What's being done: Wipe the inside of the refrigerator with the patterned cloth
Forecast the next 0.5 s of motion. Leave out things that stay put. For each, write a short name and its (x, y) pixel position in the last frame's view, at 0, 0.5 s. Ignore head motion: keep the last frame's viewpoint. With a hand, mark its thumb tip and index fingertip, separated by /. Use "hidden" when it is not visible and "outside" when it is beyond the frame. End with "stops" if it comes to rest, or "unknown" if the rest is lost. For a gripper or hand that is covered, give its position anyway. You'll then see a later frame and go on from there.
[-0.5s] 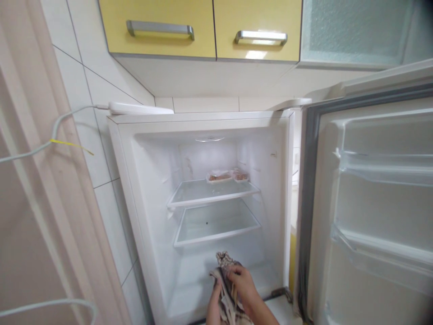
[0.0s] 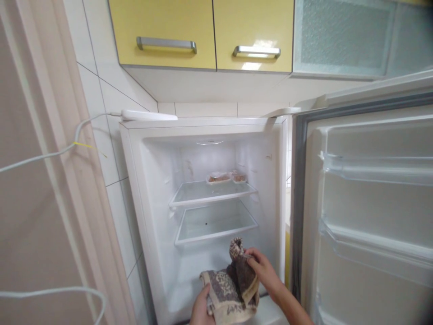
right hand: (244, 261)/(243, 261) (239, 316)/(230, 297)

